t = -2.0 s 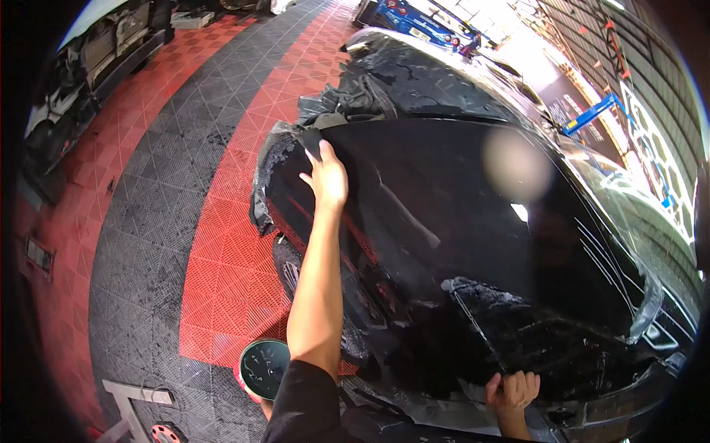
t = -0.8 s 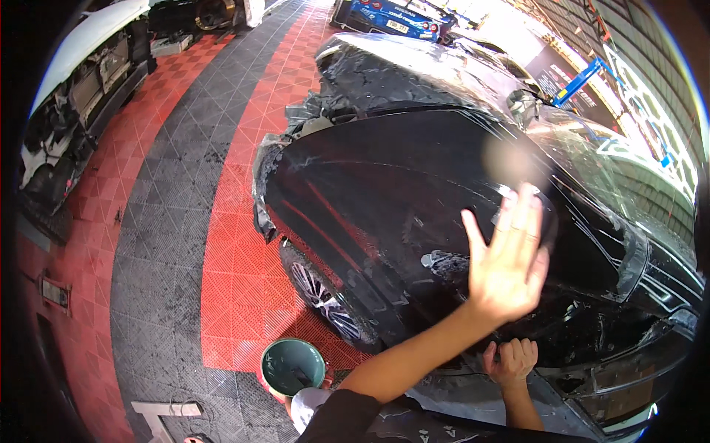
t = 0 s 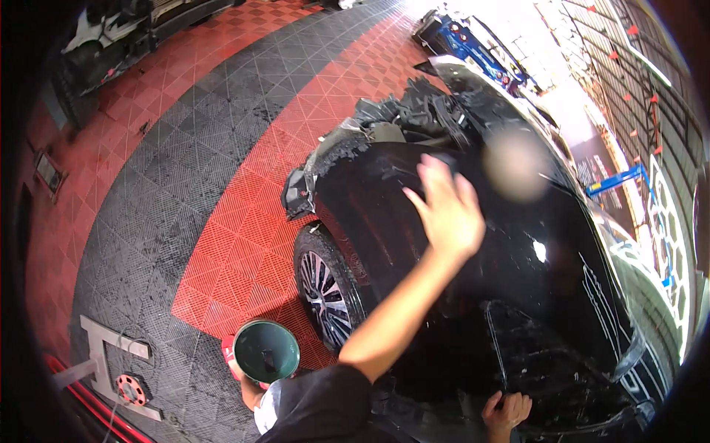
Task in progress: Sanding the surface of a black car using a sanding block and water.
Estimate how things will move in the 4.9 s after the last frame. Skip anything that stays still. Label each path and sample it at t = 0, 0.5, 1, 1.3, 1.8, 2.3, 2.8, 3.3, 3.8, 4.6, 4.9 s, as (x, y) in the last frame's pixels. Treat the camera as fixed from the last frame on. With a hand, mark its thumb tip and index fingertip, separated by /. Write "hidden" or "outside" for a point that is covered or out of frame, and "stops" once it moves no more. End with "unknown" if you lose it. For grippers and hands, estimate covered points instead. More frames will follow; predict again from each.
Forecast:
dark gray sandpaper sheet: (444, 168) (417, 165) (393, 156) (575, 279) (575, 246) (570, 234) (525, 196) (552, 245) (491, 227) (441, 224) (450, 224)
left hand: (467, 185)/(435, 162) (436, 175)/(403, 157) (418, 165)/(396, 158) (581, 306)/(581, 261) (580, 273)/(582, 230) (577, 261)/(572, 216) (535, 219)/(516, 179) (566, 270)/(556, 228) (502, 248)/(471, 212) (462, 241)/(432, 213) (476, 245)/(456, 221)
right hand: (503, 392)/(504, 404) (503, 397)/(508, 403) (494, 395)/(497, 407) (489, 395)/(495, 406) (488, 390)/(491, 404) (487, 390)/(491, 405) (491, 394)/(495, 406) (493, 393)/(496, 404) (500, 396)/(502, 408) (487, 395)/(493, 405) (485, 396)/(493, 409)

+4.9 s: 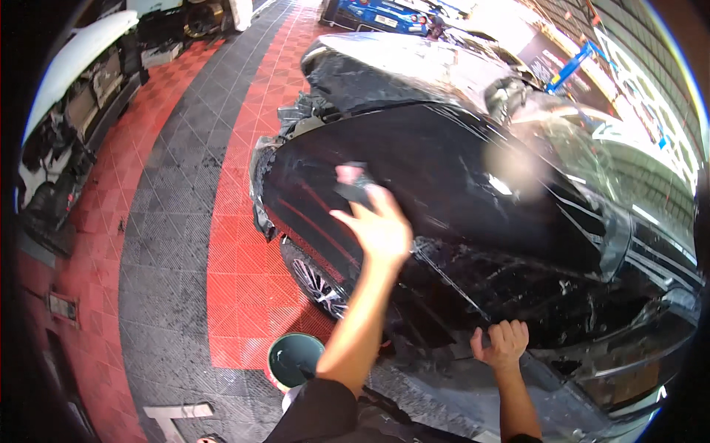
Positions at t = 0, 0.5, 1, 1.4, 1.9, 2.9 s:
dark gray sandpaper sheet: (355, 186) (374, 155) (408, 149) (410, 153) (453, 189) (306, 341)
left hand: (386, 192)/(364, 180) (397, 161)/(363, 135) (436, 157)/(396, 128) (434, 165)/(408, 130) (474, 204)/(453, 158) (305, 343)/(290, 360)
right hand: (481, 329)/(494, 340) (478, 327)/(490, 338) (472, 327)/(483, 337) (466, 320)/(477, 331) (468, 322)/(478, 338) (311, 351)/(303, 345)

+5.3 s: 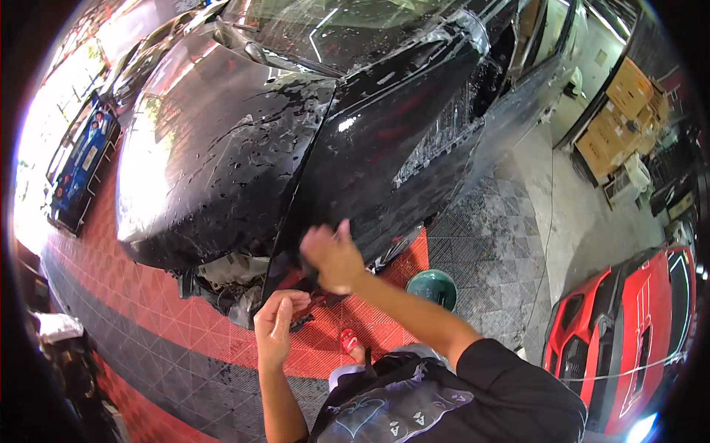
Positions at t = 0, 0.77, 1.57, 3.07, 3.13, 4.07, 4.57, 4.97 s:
dark gray sandpaper sheet: (314, 257) (450, 403) (417, 338) (391, 340) (397, 337) (428, 267) (352, 163) (391, 97)
left hand: (287, 299)/(304, 299) (393, 121)/(412, 91) (298, 350)/(292, 341) (387, 348)/(382, 341) (388, 351)/(384, 340) (426, 20)/(434, 2) (323, 63)/(322, 55) (294, 94)/(303, 81)
right hand: (319, 269)/(310, 235) (452, 395)/(449, 401) (414, 345)/(417, 340) (388, 341)/(389, 327) (396, 338)/(396, 325) (422, 263)/(415, 257) (335, 190)/(374, 138) (354, 130)/(410, 79)

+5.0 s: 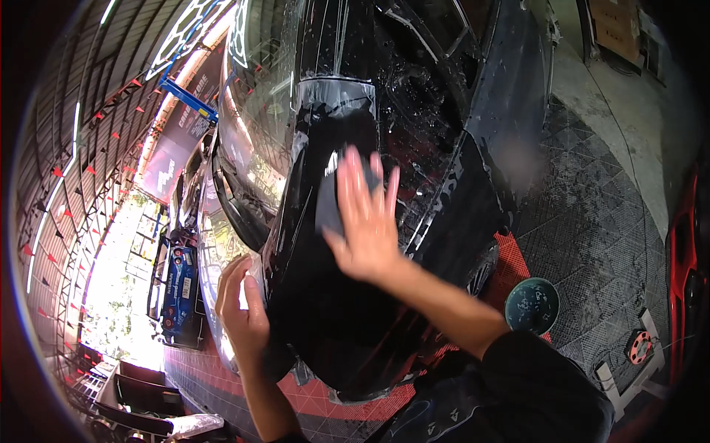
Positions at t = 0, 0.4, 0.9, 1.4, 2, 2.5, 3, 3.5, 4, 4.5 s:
dark gray sandpaper sheet: (338, 202) (340, 196) (341, 171) (348, 179) (331, 183) (325, 185) (318, 171) (322, 153) (316, 148) (340, 135)
left hand: (246, 278)/(248, 260) (266, 248)/(258, 225) (271, 251)/(259, 230) (261, 253)/(252, 234) (262, 253)/(252, 235) (263, 251)/(254, 234) (264, 251)/(258, 235) (266, 249)/(260, 234) (269, 249)/(264, 235) (276, 247)/(269, 234)
right hand: (330, 248)/(338, 176) (323, 228)/(347, 158) (325, 207)/(351, 142) (330, 202)/(360, 132) (317, 212)/(348, 133) (312, 194)/(352, 127) (304, 181)/(350, 117) (311, 174)/(348, 109) (306, 186)/(336, 115) (339, 170)/(342, 97)

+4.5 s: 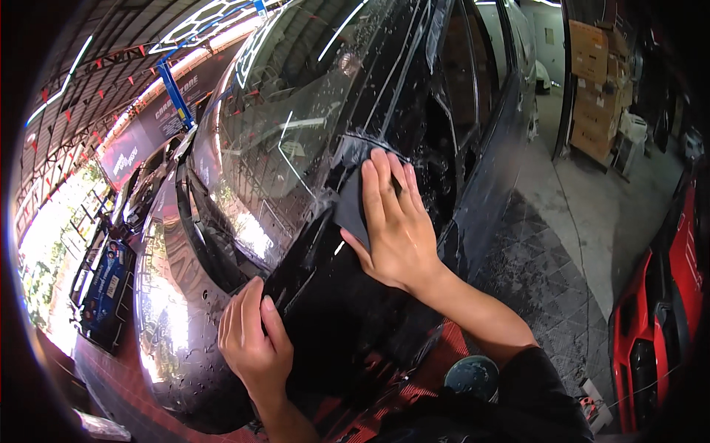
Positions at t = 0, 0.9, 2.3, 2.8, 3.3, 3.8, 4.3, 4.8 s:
dark gray sandpaper sheet: (357, 205) (395, 203) (354, 208) (329, 223) (327, 276) (349, 202) stops
left hand: (263, 302)/(256, 286) (266, 309)/(259, 294) (255, 303)/(254, 287) (249, 303)/(250, 289) (242, 307)/(242, 291) (245, 303)/(248, 288) stops
right hand: (344, 238)/(374, 169) (391, 244)/(383, 168) (330, 251)/(375, 184) (310, 250)/(359, 189) (302, 283)/(359, 227) (322, 234)/(383, 183) (327, 231)/(386, 182) (331, 224)/(386, 174)

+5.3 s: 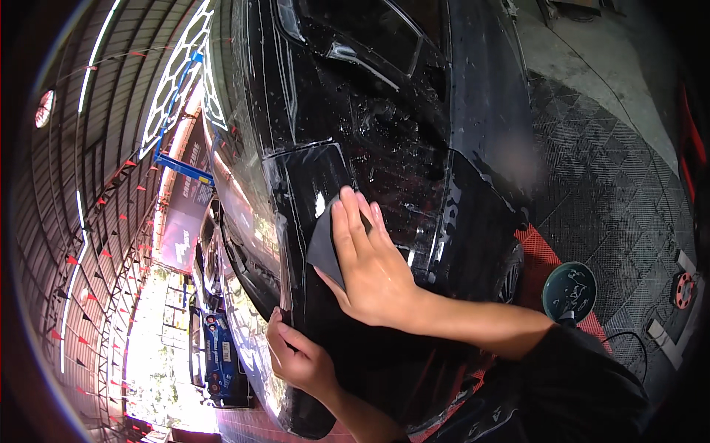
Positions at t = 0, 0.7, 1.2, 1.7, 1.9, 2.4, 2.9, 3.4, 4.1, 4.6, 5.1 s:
dark gray sandpaper sheet: (328, 244) (323, 190) (344, 282) (348, 255) (369, 316) (350, 274) (346, 296) (375, 334) (392, 351) (384, 340) (383, 343)
left hand: (281, 324)/(280, 311) (279, 326)/(278, 314) (276, 325)/(276, 314) (283, 319)/(279, 312) (278, 321)/(274, 313) (278, 323)/(276, 313) (277, 327)/(274, 316) (277, 325)/(276, 314) (273, 323)/(270, 311) (271, 319)/(268, 309) (272, 311)/(268, 301)
right hand: (316, 263)/(343, 190) (306, 225)/(341, 155) (330, 305)/(354, 239) (329, 298)/(365, 235) (354, 334)/(375, 279) (343, 317)/(365, 252) (355, 315)/(365, 261) (360, 351)/(377, 297) (377, 370)/(389, 323) (375, 370)/(391, 325) (373, 368)/(397, 322)

